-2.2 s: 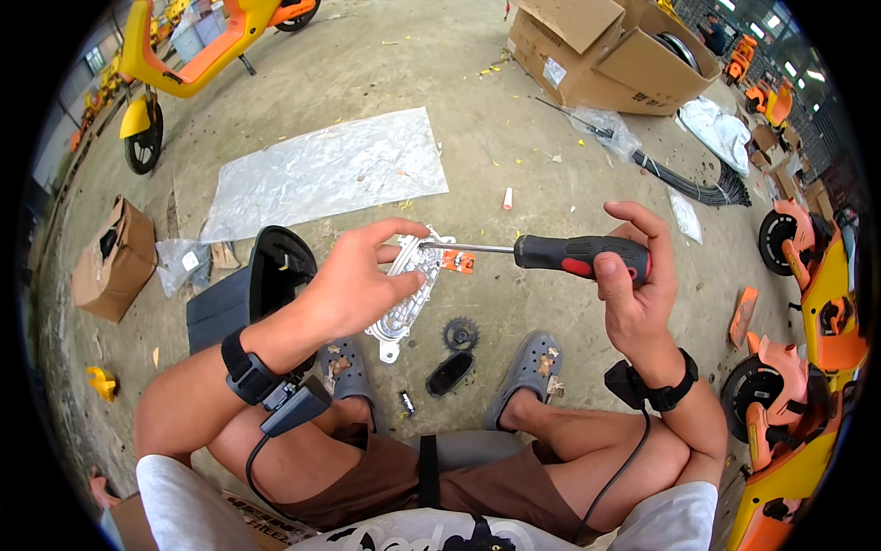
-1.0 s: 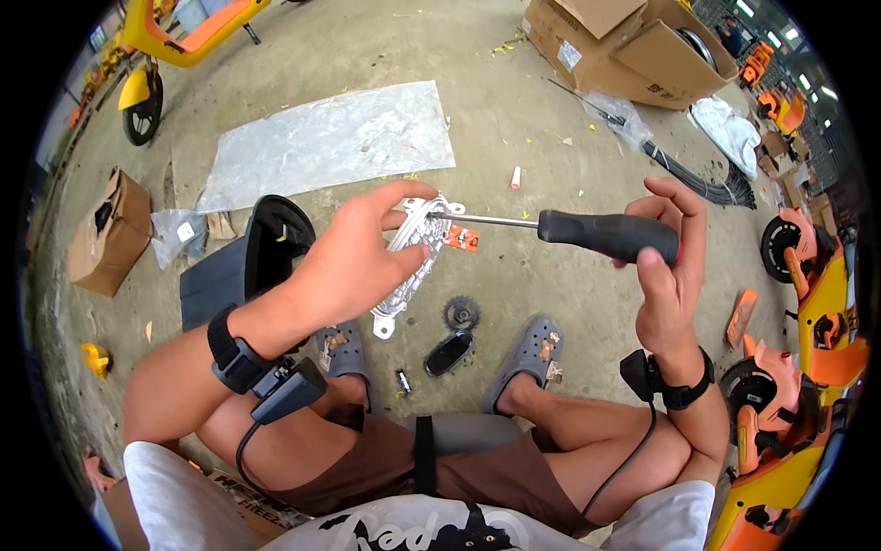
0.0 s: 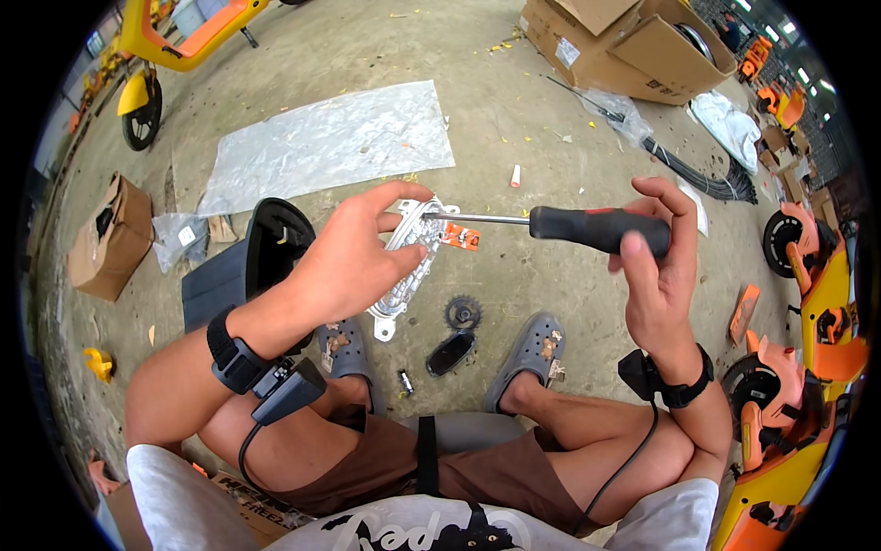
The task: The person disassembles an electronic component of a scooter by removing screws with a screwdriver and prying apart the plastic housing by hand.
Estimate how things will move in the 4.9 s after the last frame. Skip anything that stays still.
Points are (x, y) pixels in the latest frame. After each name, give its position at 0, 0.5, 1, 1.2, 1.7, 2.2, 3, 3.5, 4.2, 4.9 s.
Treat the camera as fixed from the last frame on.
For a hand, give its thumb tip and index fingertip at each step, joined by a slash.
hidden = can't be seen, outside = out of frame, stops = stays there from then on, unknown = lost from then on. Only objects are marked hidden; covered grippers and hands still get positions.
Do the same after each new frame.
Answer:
white oval LED scooter light: (410, 266) (413, 265) (408, 266) (407, 267) (409, 263) (411, 265) (409, 262) (415, 188) (410, 155) (411, 160)
black and red screwdriver: (564, 225) (569, 229) (565, 226) (558, 237) (559, 238) (562, 244) (559, 243) (564, 218) (567, 225) (571, 229)
left hand: (416, 252)/(425, 203) (421, 254)/(428, 204) (415, 253)/(422, 203) (416, 254)/(424, 201) (418, 256)/(419, 191) (421, 260)/(415, 201) (410, 255)/(406, 200) (413, 176)/(395, 136) (374, 144)/(370, 131) (377, 153)/(368, 144)
right hand: (625, 230)/(638, 182) (630, 241)/(647, 182) (619, 253)/(636, 187) (614, 276)/(633, 203) (602, 271)/(622, 215) (595, 273)/(625, 210) (595, 273)/(621, 220) (613, 277)/(645, 229) (629, 275)/(639, 227) (631, 284)/(660, 226)

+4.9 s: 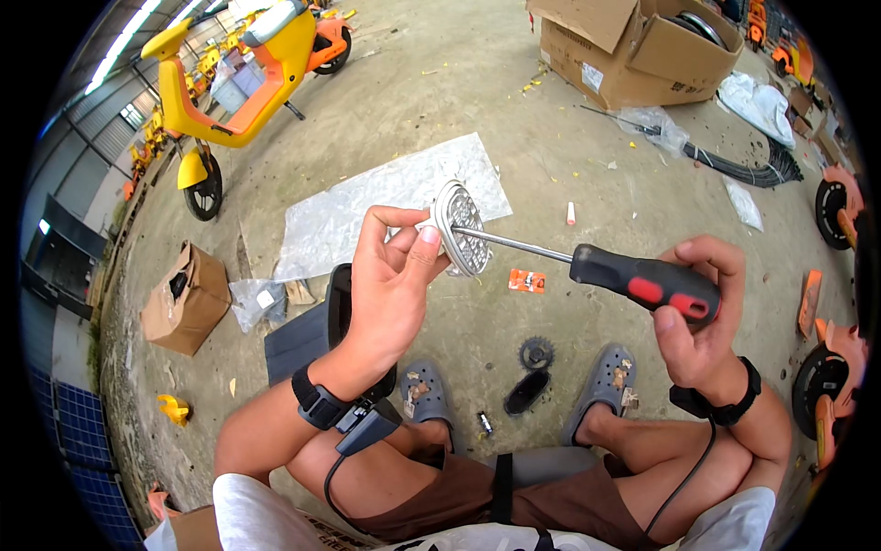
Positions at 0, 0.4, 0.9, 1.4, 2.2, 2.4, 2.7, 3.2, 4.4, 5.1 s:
white oval LED scooter light: (461, 229) (463, 229) (466, 229) (465, 230) (454, 202) (443, 206) (409, 179) (480, 190) (446, 238) (437, 237)
black and red screwdriver: (602, 269) (603, 269) (604, 267) (597, 276) (584, 238) (559, 200) (545, 198) (587, 207) (581, 238) (573, 237)
left hand: (431, 227)/(423, 219) (431, 227)/(423, 221) (432, 229)/(425, 223) (439, 233)/(428, 228) (438, 214)/(428, 209) (434, 215)/(426, 210) (411, 195)/(400, 179) (441, 176)/(444, 185) (407, 173)/(452, 170) (398, 170)/(442, 173)
right hand: (660, 309)/(682, 248) (666, 311)/(681, 246) (663, 306)/(672, 250) (630, 310)/(651, 266) (609, 262)/(618, 229) (588, 208)/(593, 209) (575, 200)/(567, 201) (642, 209)/(632, 195) (641, 252)/(639, 219) (634, 264)/(639, 228)

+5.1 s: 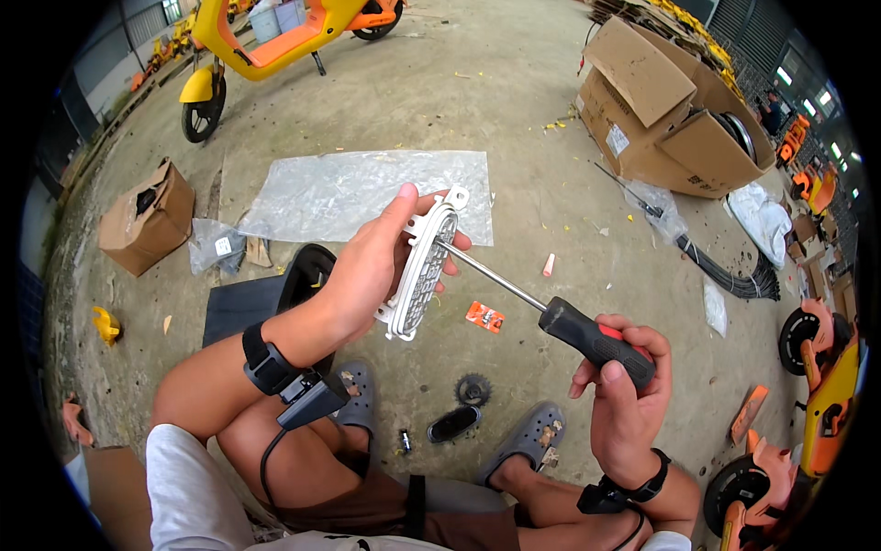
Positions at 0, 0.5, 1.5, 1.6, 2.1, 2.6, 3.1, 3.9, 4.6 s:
white oval LED scooter light: (423, 267) (423, 264) (417, 276) (420, 276) (397, 263) (407, 272) (414, 281) (421, 295) (417, 304)
black and red screwdriver: (562, 320) (565, 322) (552, 332) (554, 330) (555, 292) (537, 353) (516, 368) (533, 379) (533, 378)
left hand: (409, 185)/(450, 199) (419, 194)/(448, 195) (419, 208)/(446, 220) (425, 208)/(450, 218) (386, 190)/(426, 212) (392, 199)/(432, 230) (403, 208)/(442, 240) (418, 223)/(453, 253) (411, 226)/(451, 255)
right hand: (612, 367)/(627, 332) (632, 352)/(625, 319) (586, 353)/(589, 328) (588, 356)/(587, 332) (579, 304)/(569, 301) (536, 355)/(546, 350) (515, 377)/(523, 364) (526, 384)/(536, 377) (538, 382)/(551, 373)

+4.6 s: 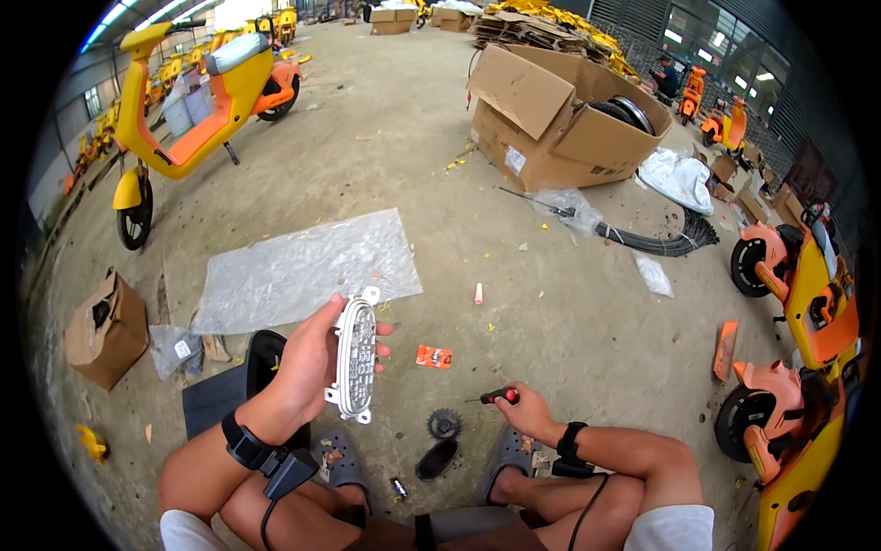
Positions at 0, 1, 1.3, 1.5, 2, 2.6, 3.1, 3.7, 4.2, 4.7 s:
black and red screwdriver: (493, 397) (503, 385) (501, 386) (500, 386) (504, 385) (510, 385) (507, 390) (478, 423) (469, 428) (472, 442)
left hand: (334, 294)/(373, 309) (318, 293)/(368, 313) (321, 292)/(371, 309) (320, 291)/(369, 307) (323, 293)/(370, 307) (317, 297)/(362, 314) (323, 290)/(368, 315) (375, 330)/(386, 333) (368, 334)/(373, 320) (375, 334)/(384, 322)
right hand: (498, 398)/(508, 387) (503, 390)/(512, 379) (501, 393)/(511, 377) (501, 393)/(511, 378) (503, 391)/(513, 379) (502, 384)/(511, 380) (508, 395)/(515, 390) (485, 406)/(495, 416) (479, 424)/(490, 425) (482, 431)/(491, 434)

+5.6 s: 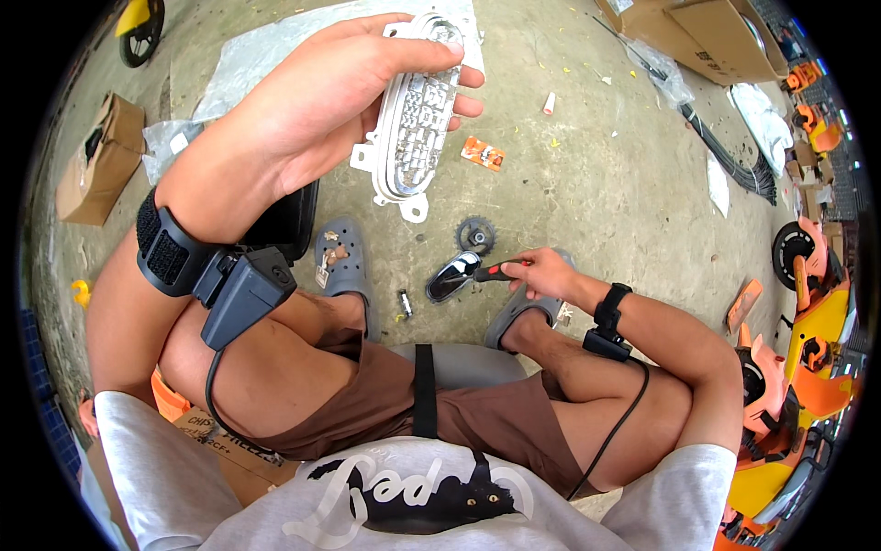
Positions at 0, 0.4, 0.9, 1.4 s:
white oval LED scooter light: (417, 113) (418, 111) (411, 109) (400, 99)
black and red screwdriver: (491, 273) (493, 271) (499, 259) (535, 184)
left hand: (464, 43)/(475, 50) (460, 43)/(471, 51) (453, 43)/(462, 51) (426, 31)/(433, 37)
right hand: (504, 267)/(506, 269) (508, 266)/(509, 268) (523, 253)/(520, 254) (589, 176)/(570, 178)

